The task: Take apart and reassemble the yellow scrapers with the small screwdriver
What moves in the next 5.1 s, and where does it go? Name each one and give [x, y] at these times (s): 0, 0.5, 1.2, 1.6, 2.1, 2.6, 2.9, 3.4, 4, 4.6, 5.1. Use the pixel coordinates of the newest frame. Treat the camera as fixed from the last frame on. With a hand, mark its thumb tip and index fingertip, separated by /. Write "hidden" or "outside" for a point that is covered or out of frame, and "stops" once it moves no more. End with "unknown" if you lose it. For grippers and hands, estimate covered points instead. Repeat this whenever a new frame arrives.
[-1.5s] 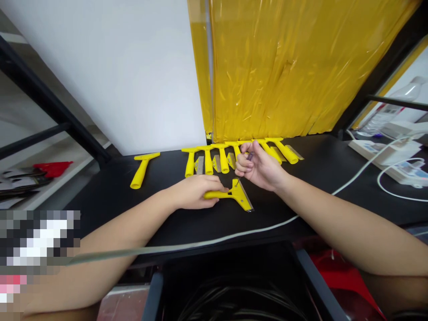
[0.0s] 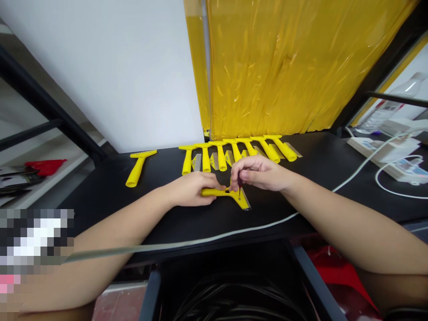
small screwdriver: [240, 184] [242, 181] [242, 179] [244, 179] [243, 179] [241, 182] [243, 182] [250, 181] [242, 179] [240, 184] [258, 168]
right hand: [240, 176]/[236, 180] [240, 162]/[242, 179] [242, 160]/[239, 172] [243, 155]/[240, 171] [243, 162]/[239, 172] [242, 168]/[240, 175] [242, 164]/[238, 186] [244, 159]/[247, 183] [244, 159]/[240, 173] [243, 167]/[244, 180] [268, 127]/[257, 154]

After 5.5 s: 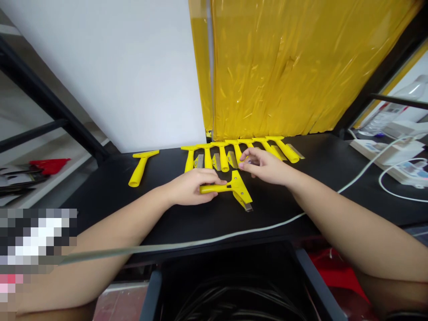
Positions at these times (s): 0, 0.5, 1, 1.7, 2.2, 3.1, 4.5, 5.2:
yellow scraper: [229, 187] [230, 183] [230, 182] [229, 180] [228, 181] [213, 170] [220, 171] [208, 159]
small screwdriver: [254, 162] [251, 166] [253, 168] [250, 166] [246, 167] [248, 182] [249, 167] [250, 181]
left hand: [215, 193]/[226, 188] [217, 191]/[229, 183] [218, 188]/[229, 182] [218, 186]/[227, 180] [216, 187]/[227, 180] [201, 178]/[205, 173] [209, 179]/[214, 172] [203, 171]/[203, 165]
right hand: [237, 167]/[242, 163] [233, 176]/[236, 167] [234, 176]/[238, 165] [233, 175]/[234, 169] [235, 172]/[234, 172] [241, 194]/[240, 194] [234, 173]/[235, 173] [239, 196]/[238, 192]

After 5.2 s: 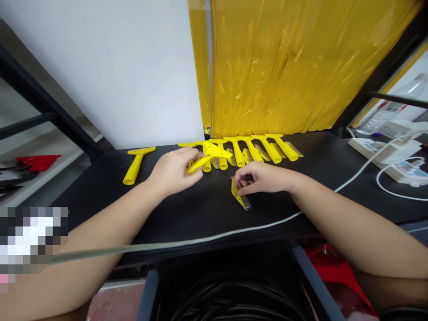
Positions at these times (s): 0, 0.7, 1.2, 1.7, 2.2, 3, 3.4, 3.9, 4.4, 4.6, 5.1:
yellow scraper: [206, 157] [249, 164] [268, 149] [266, 153] [261, 155] [258, 157] [243, 163] [185, 141] [160, 159] [165, 159] [168, 158]
small screwdriver: [249, 179] [262, 174] [274, 165] [273, 163] [272, 166] [271, 165] [263, 170] [259, 152] stops
metal blade with yellow clamp plate: [241, 195] [247, 202] [240, 193] [202, 197] [169, 180] [179, 163] stops
left hand: [200, 168]/[200, 163] [236, 167]/[238, 162] [236, 202]/[240, 202] [197, 205]/[199, 210] [166, 187]/[166, 189] [175, 168]/[179, 162] [219, 171]/[219, 166] [190, 158]/[183, 146] [164, 164]/[161, 165] [168, 163]/[165, 164] [173, 161]/[170, 161]
right hand: [238, 194]/[237, 190] [239, 151]/[244, 154] [258, 134]/[263, 137] [255, 138]/[262, 141] [253, 141]/[260, 143] [249, 142]/[258, 145] [242, 148]/[248, 150] [240, 153]/[244, 151] [244, 153]/[246, 154] [244, 154]/[246, 155] [242, 158]/[244, 156]

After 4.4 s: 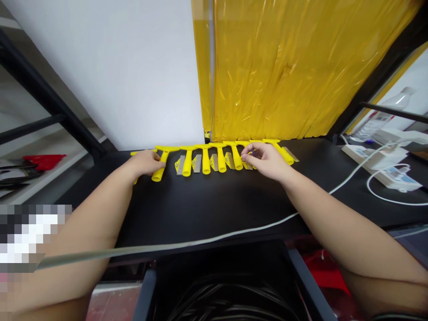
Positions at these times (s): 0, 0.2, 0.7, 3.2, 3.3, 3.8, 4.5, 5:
yellow scraper: [135, 154] [135, 154] [135, 154] [138, 162] [138, 162] [136, 162] [209, 168] [223, 189]
small screwdriver: [255, 154] [255, 155] [255, 156] hidden hidden hidden [255, 145] [237, 161]
left hand: [165, 166]/[162, 167] [169, 165]/[166, 166] [174, 163]/[171, 163] [149, 165]/[139, 156] [149, 165]/[139, 156] [145, 164]/[136, 154] [192, 178]/[203, 169] [207, 193]/[224, 190]

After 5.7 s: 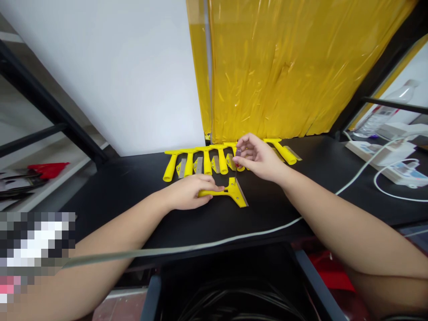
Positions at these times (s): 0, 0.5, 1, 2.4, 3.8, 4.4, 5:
right hand: [232, 161]/[239, 150] [230, 161]/[239, 153] [232, 156]/[239, 155] [235, 145]/[239, 151] stops

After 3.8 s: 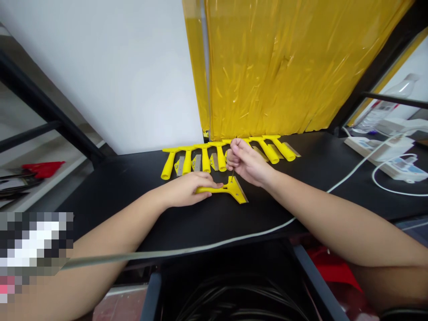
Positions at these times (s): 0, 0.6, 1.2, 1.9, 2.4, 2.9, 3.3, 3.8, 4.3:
small screwdriver: [234, 163] [233, 163] [236, 161] [234, 163] [234, 163] [234, 162] [235, 162] [244, 162] [238, 174]
right hand: [232, 144]/[234, 150] [232, 143]/[236, 154] [233, 141]/[231, 153] [232, 142]/[234, 154] [233, 140]/[235, 153] [233, 141]/[234, 152] [234, 143]/[236, 151] [240, 134]/[246, 150] [231, 157]/[239, 161]

